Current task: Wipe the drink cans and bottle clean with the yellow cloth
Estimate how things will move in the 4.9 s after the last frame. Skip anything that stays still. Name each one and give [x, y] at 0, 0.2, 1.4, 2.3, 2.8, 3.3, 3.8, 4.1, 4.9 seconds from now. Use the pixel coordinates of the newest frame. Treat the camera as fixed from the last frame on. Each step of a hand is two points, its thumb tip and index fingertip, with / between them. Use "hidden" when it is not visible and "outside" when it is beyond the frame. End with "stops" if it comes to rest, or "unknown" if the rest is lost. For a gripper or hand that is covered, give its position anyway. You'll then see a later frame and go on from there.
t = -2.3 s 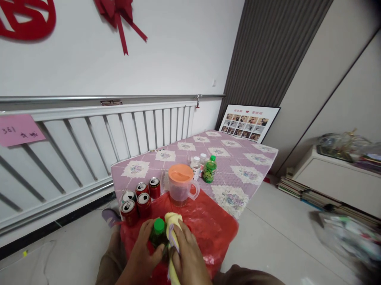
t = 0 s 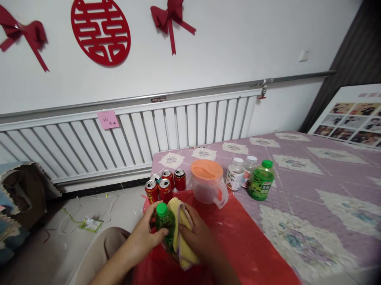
yellow cloth: [183, 233] [187, 248] [183, 239] [183, 242] [179, 233] [183, 229] [184, 241] [182, 237] [185, 247]
left hand: [166, 228]/[165, 204] [165, 232]/[167, 208] [166, 230]/[168, 208] [171, 229]/[166, 209] [171, 222]/[164, 205] [172, 221]/[166, 206] [166, 225]/[168, 204] stops
right hand: [182, 227]/[179, 204] [184, 235]/[176, 213] [182, 226]/[180, 207] [182, 227]/[179, 209] [182, 226]/[187, 208] [185, 225]/[188, 204] [183, 230]/[179, 209] [183, 226]/[180, 207] [184, 232]/[178, 213]

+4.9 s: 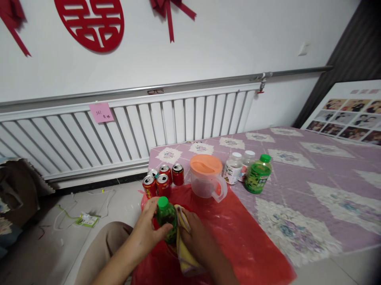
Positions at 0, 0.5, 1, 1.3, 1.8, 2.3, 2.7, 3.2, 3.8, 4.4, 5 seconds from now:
yellow cloth: [185, 241] [186, 233] [184, 227] [180, 220] [184, 224] [174, 239] [182, 232] [183, 234] [184, 245] [182, 230] [183, 232]
left hand: [167, 222]/[167, 200] [166, 227]/[170, 203] [171, 223]/[169, 203] [168, 224]/[167, 202] [166, 227]/[171, 203] [172, 229]/[172, 202] [163, 230]/[172, 202] [167, 228]/[165, 201] [162, 228]/[165, 203] [159, 230]/[168, 202] [170, 231]/[168, 202]
right hand: [183, 226]/[177, 208] [185, 224]/[181, 204] [187, 224]/[183, 202] [182, 227]/[178, 208] [188, 224]/[180, 204] [181, 250]/[171, 241] [187, 224]/[181, 207] [186, 224]/[179, 205] [185, 229]/[176, 213] [186, 222]/[181, 203] [186, 224]/[181, 205]

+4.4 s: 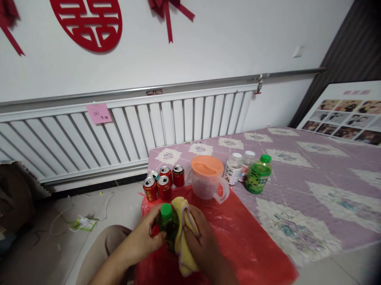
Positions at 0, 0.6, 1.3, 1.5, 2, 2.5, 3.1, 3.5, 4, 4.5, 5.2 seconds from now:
yellow cloth: [185, 234] [186, 236] [187, 246] [185, 235] [179, 223] [178, 238] [176, 229] [174, 255] [171, 246] [176, 255] [173, 254]
left hand: [162, 234]/[170, 205] [173, 235]/[170, 205] [168, 233]/[167, 204] [170, 229]/[168, 206] stops
right hand: [189, 225]/[184, 206] [189, 227]/[184, 208] [186, 231]/[178, 213] [188, 227]/[183, 207] [181, 215]/[175, 196] [182, 230]/[181, 209] [179, 219]/[176, 197] [179, 241]/[182, 218] [174, 245]/[182, 218] [181, 240]/[180, 215] [179, 243]/[181, 217]

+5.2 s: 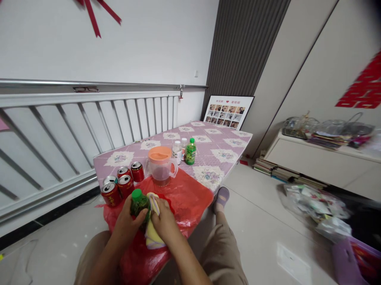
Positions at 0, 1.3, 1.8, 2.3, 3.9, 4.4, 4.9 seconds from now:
yellow cloth: [153, 222] [151, 212] [155, 226] [155, 223] [152, 230] [147, 217] [152, 229]
left hand: [144, 208]/[137, 193] [144, 208]/[139, 193] [146, 209]/[137, 194] [137, 212]/[139, 193] [136, 215]/[131, 191] [140, 216]/[133, 196] [143, 214]/[133, 195]

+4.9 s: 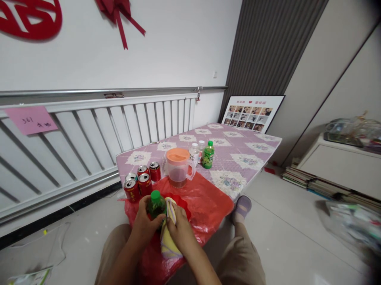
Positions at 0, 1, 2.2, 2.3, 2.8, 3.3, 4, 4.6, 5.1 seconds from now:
yellow cloth: [169, 230] [169, 227] [164, 216] [167, 212] [169, 220] [167, 220] [168, 230] [166, 219] [168, 229]
right hand: [170, 219]/[170, 201] [171, 216]/[171, 200] [170, 232]/[158, 217] [173, 224]/[163, 209] [173, 212]/[166, 197] [171, 215]/[170, 198] [170, 219]/[173, 202] [168, 213]/[169, 196] [170, 217]/[171, 202]

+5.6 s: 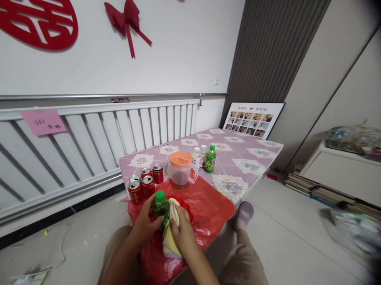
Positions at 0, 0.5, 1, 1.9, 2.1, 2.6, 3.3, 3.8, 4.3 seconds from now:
green tea bottle with green cap: [161, 209] [160, 208] [161, 209] [157, 202] [158, 201] [160, 206] stops
yellow cloth: [171, 229] [171, 221] [171, 230] [158, 215] [160, 213] [170, 219] [169, 214] [170, 227] [170, 226]
right hand: [174, 219]/[174, 203] [173, 215]/[173, 199] [173, 219]/[174, 204] [162, 230]/[152, 219] [165, 228]/[155, 218] [175, 212]/[172, 197] [173, 209]/[173, 193] [173, 218]/[174, 202] [175, 217]/[174, 203]

